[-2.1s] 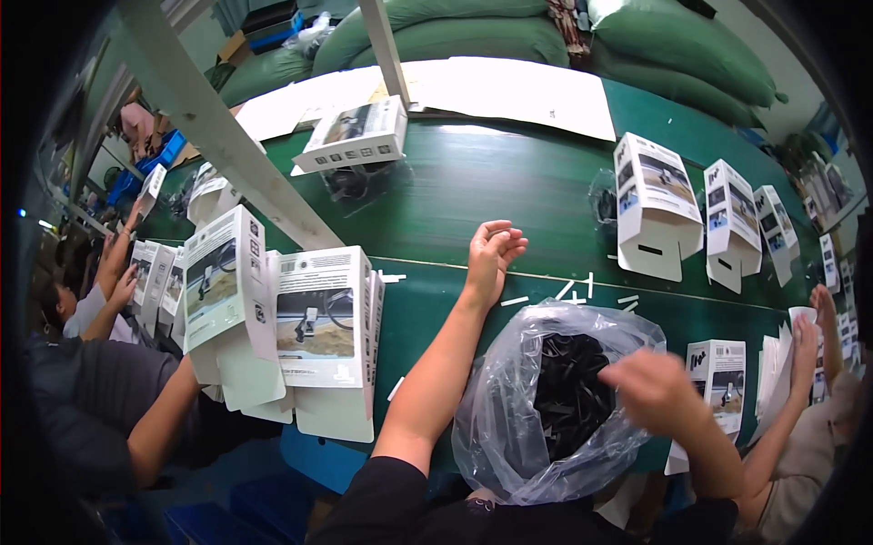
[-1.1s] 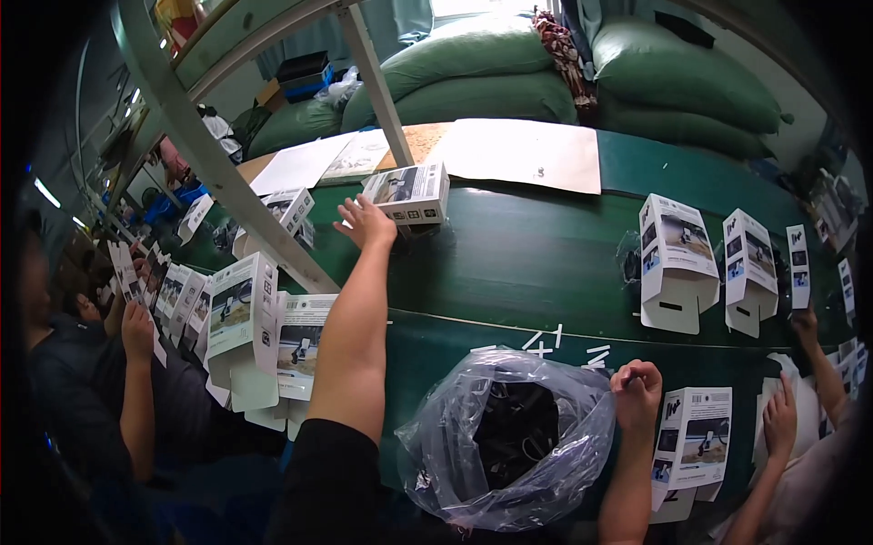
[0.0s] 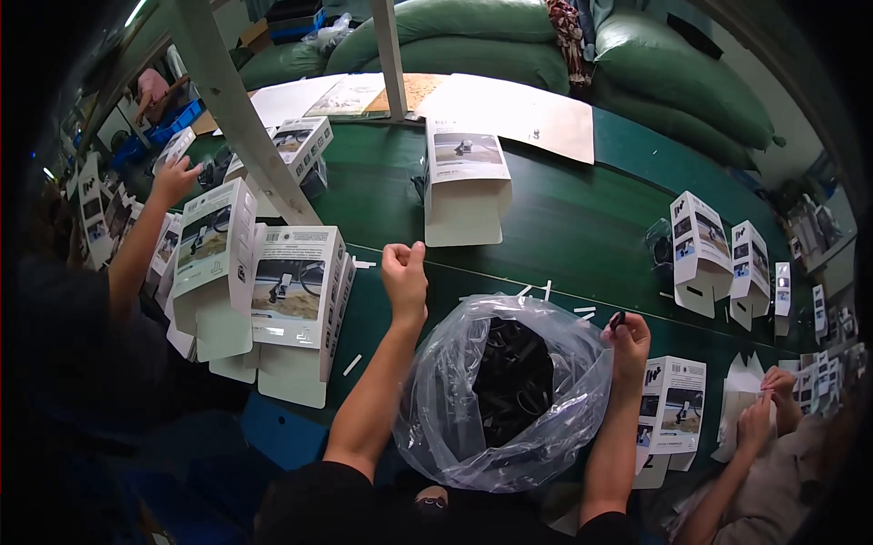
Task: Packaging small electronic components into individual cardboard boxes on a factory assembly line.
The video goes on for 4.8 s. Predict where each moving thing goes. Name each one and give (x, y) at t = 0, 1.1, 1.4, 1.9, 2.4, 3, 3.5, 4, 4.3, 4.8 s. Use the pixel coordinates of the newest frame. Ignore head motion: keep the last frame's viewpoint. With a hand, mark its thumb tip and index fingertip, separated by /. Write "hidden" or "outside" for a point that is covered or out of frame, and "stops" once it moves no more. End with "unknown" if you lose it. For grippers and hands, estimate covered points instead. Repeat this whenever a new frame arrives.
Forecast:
white printed cardboard box: (465, 184) (502, 193) (513, 194) (658, 220) stops
white printed cardboard box: (293, 149) (293, 149) (293, 149) (293, 149) (334, 177) (349, 175) (377, 177) (428, 167) (453, 167) (490, 175)
small black strip: (617, 322) (475, 220) stops
small black strip: hidden hidden hidden hidden (528, 307) (424, 220) (446, 215) stops
left hand: (426, 242)/(417, 245) (480, 243)/(485, 238) (471, 235)/(481, 238) (366, 230)/(372, 228) (384, 228)/(388, 222) (408, 228)/(411, 221) (402, 233)/(407, 230) (417, 218)/(425, 215) (421, 221)/(429, 223) (384, 223)/(390, 222)
right hand: (617, 327)/(621, 315) (517, 242)/(505, 237) (534, 350)/(522, 346) (518, 347)/(514, 338) (501, 294)/(490, 282) (419, 217)/(416, 214) (487, 288)/(467, 288) (508, 366)/(498, 357) (502, 362)/(496, 356) (582, 322)/(588, 292)

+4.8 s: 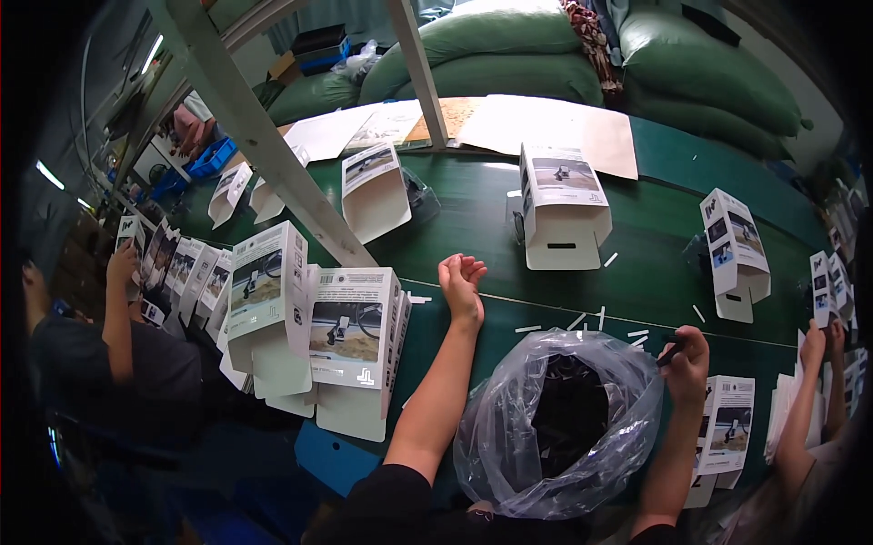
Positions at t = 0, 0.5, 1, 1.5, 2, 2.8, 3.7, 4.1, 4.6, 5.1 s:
white printed cardboard box: (375, 193) (375, 193) (419, 201) (447, 203) (465, 204) (463, 210) (532, 205) (529, 198) (557, 193) (618, 206)
small black strip: (670, 354) (610, 317) (532, 272) (448, 228) (459, 231) (720, 245) stops
left hand: (453, 256)/(458, 254) (394, 227)/(409, 226) (434, 240)/(433, 235) (459, 248)/(457, 240) (472, 250)/(474, 243) (442, 252)/(448, 243) (509, 265)/(512, 266) (489, 248)/(493, 253) (531, 235)/(529, 233) (591, 253)/(590, 254)
right hand: (663, 369)/(670, 336) (608, 430)/(586, 416) (605, 384)/(590, 376) (469, 227)/(459, 224) (477, 229)/(472, 227) (511, 268)/(520, 237) (564, 411)/(558, 398) (564, 413)/(560, 404) (544, 420)/(539, 410) (554, 418)/(547, 410)

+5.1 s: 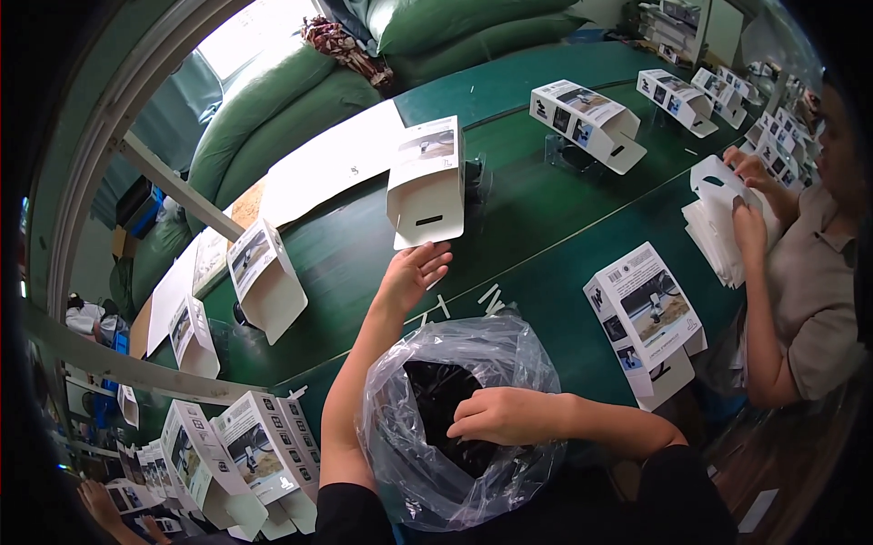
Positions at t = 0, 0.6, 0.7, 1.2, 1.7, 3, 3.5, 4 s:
white printed cardboard box: (426, 181) (418, 164) (418, 164) (437, 142) (528, 126) stops
white printed cardboard box: (266, 279) (266, 279) (266, 279) (266, 279) (266, 279) (392, 211) (376, 216) (375, 221)
small black strip: hidden hidden (458, 389) (513, 302) (515, 307) (402, 246) (400, 250) (380, 264)
left hand: (427, 245)/(431, 244) (387, 265)/(400, 271) (388, 247)/(407, 258) (411, 197)/(428, 207) (511, 191)/(517, 197) (410, 265)/(419, 261) (406, 268)/(418, 265) (380, 298)/(389, 290)
right hand: (471, 436)/(458, 434) (492, 403)/(478, 401) (496, 379)/(485, 374) (531, 317)/(532, 306) (522, 321)/(520, 310) (425, 233)/(419, 232) (426, 241)/(423, 242) (462, 416)/(449, 411)

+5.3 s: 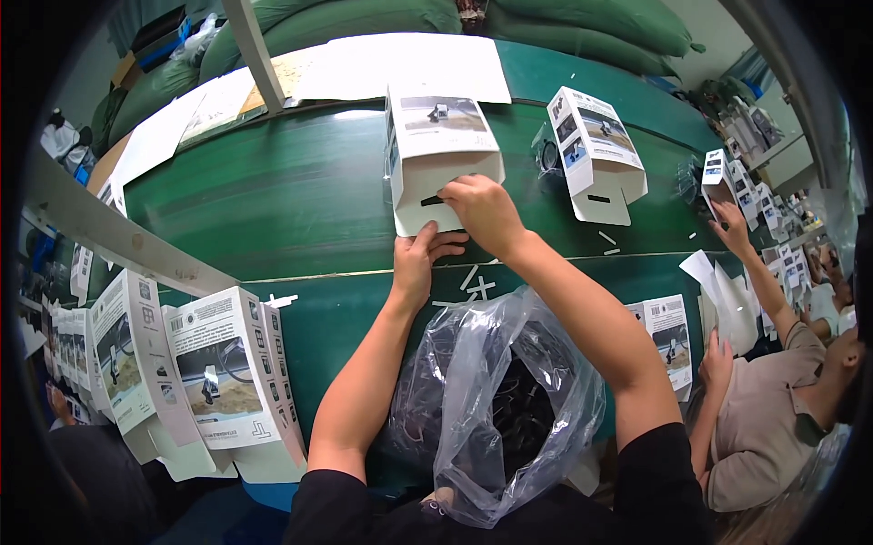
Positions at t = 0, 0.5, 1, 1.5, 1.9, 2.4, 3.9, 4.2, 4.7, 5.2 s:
white printed cardboard box: (442, 157) (448, 164) (672, 172) stops
white printed cardboard box: hidden hidden hidden hidden hidden hidden hidden (216, 220) (216, 220) (240, 209)
small black strip: (434, 200) (451, 194) (451, 194) (451, 194) (451, 194) (451, 194) (451, 194) (451, 194) hidden hidden
small black strip: hidden hidden hidden hidden hidden (526, 280) hidden hidden (550, 255) (538, 260)
left hand: (430, 224)/(438, 214) (425, 227)/(431, 223) (361, 224)/(363, 225) (341, 211)/(342, 204) (374, 225)/(378, 222) (406, 295)/(411, 290) (442, 391)/(441, 351) (420, 288)/(426, 284) (365, 252)/(375, 249) (305, 221)/(309, 217)
right hand: (454, 198)/(449, 193) (520, 390)/(513, 389) (471, 386)/(464, 385) (476, 368)/(474, 366) (474, 353)/(467, 353) (562, 303)/(555, 299) (459, 356)/(454, 352) (460, 358)/(457, 355) (533, 271)/(536, 259) (536, 264)/(539, 263)

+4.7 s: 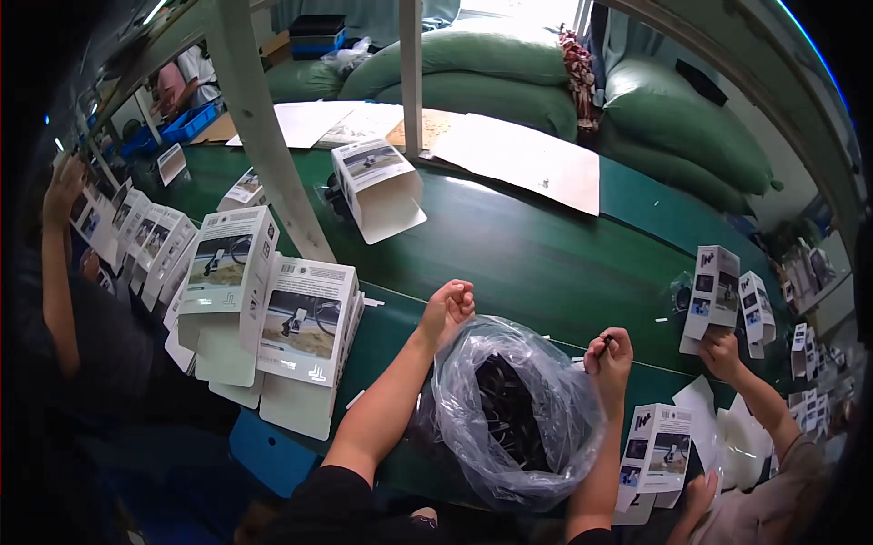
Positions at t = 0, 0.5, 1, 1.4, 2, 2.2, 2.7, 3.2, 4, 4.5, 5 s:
white printed cardboard box: (378, 188) (399, 194) (423, 203) (451, 206) (489, 221) (495, 228) (641, 269) stops
small black strip: (604, 346) (591, 356) (521, 271) (467, 255) (482, 262) (639, 303) stops
small black strip: hidden hidden hidden hidden hidden hidden (528, 393) (618, 366) (610, 363) stops
left hand: (461, 285)/(470, 286) (416, 240)/(420, 239) (434, 255)/(441, 251) (450, 259)/(456, 254) (468, 266)/(478, 264) (460, 268)/(469, 273) (444, 279)/(448, 291) (450, 279)/(454, 285) (457, 284)/(460, 282) stops
right hand: (592, 349)/(598, 338) (589, 352)/(592, 351) (510, 261)/(499, 253) (460, 242)/(452, 238) (494, 260)/(483, 252) (527, 335)/(512, 333) (530, 418)/(531, 412) (623, 372)/(622, 361) (619, 360)/(618, 355) stops

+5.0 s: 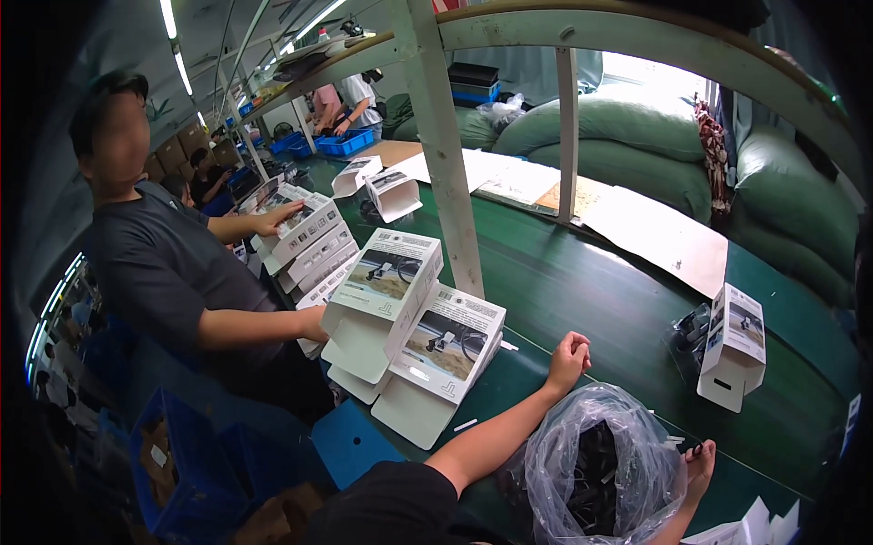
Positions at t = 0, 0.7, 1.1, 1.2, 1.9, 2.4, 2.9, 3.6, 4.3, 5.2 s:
small black strip: (697, 448) (692, 440) (686, 442) (688, 442) hidden hidden hidden (680, 416) (672, 409) (671, 408)
left hand: (583, 346)/(586, 343) (573, 341)/(576, 338) (569, 342)/(572, 338) (574, 342)/(577, 339) (571, 486)/(583, 479) (540, 479)/(540, 466) (606, 412)/(606, 407) (563, 355)/(568, 357) (573, 343)/(581, 341) (563, 339)/(572, 335)
right hand: (707, 446)/(706, 444) (696, 443)/(697, 438) (693, 443)/(693, 437) (697, 444)/(697, 437) (603, 501)/(603, 484) (602, 490)/(593, 453) (614, 488)/(613, 477) (694, 412)/(686, 412) (681, 406)/(680, 402) (681, 409)/(680, 403)

